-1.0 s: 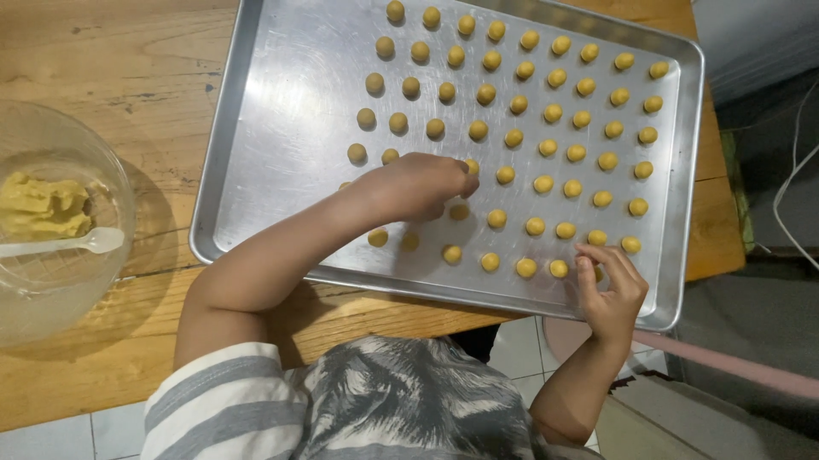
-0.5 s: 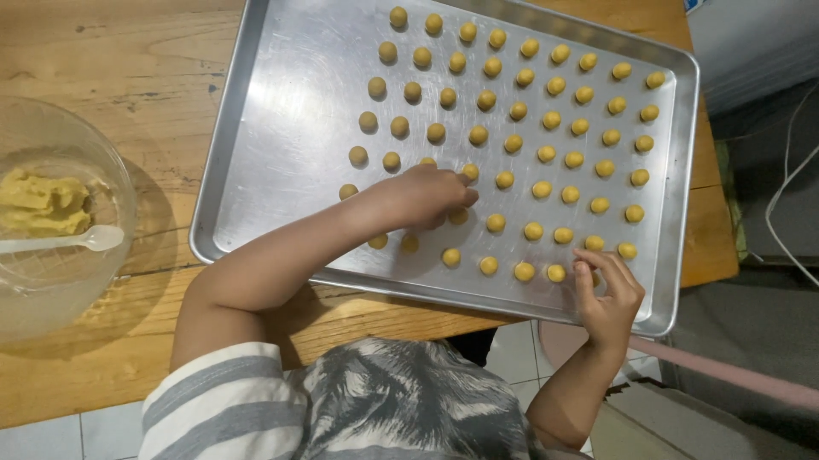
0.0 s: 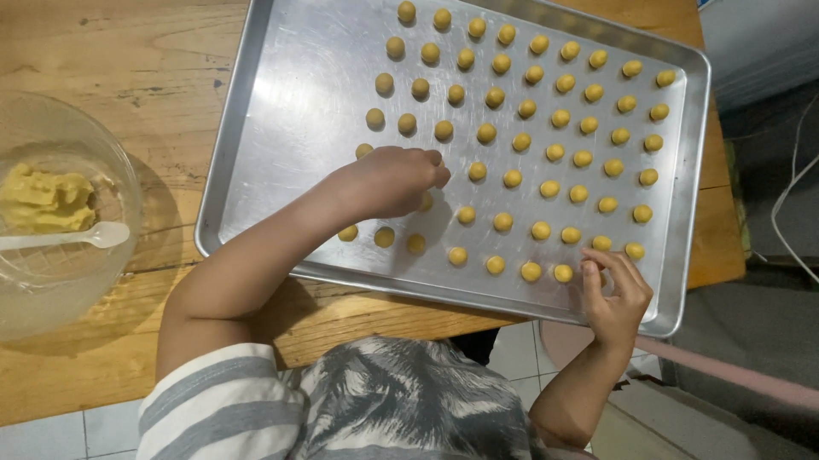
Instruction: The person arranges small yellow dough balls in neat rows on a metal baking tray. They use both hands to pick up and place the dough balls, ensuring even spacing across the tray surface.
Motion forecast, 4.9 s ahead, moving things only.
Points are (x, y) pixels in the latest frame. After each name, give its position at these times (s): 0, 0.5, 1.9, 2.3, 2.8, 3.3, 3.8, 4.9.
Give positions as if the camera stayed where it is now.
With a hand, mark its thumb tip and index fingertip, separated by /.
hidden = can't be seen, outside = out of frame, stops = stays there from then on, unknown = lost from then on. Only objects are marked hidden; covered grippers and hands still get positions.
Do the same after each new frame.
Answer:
left hand: (407, 193)/(432, 187) (446, 60)/(450, 66) (460, 18)/(480, 23) (454, 45)/(467, 40) (467, 62)/(461, 60) (458, 45)/(456, 55) (442, 45)/(461, 47) (451, 103)/(474, 73)

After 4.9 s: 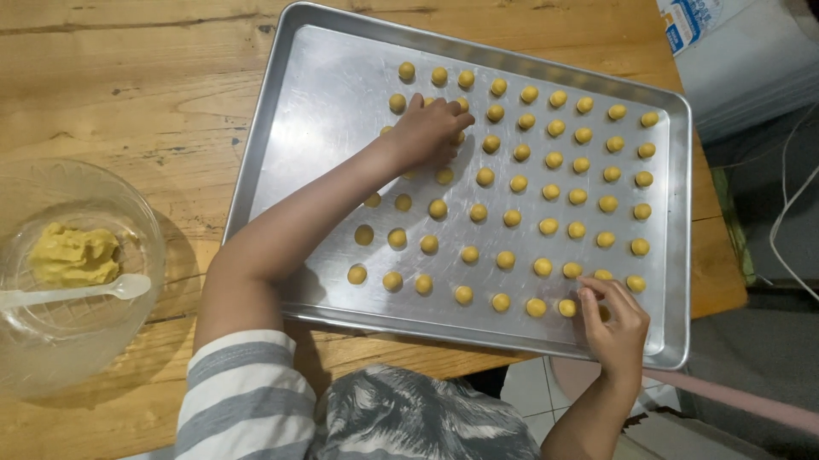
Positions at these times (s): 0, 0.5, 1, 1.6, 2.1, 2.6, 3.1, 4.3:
left hand: (447, 151)/(467, 124) (424, 186)/(451, 172) (445, 164)/(453, 160) (425, 193)/(451, 166) (424, 213)/(443, 204) (436, 214)/(450, 197) (421, 231)/(448, 210) (430, 253)/(426, 247)

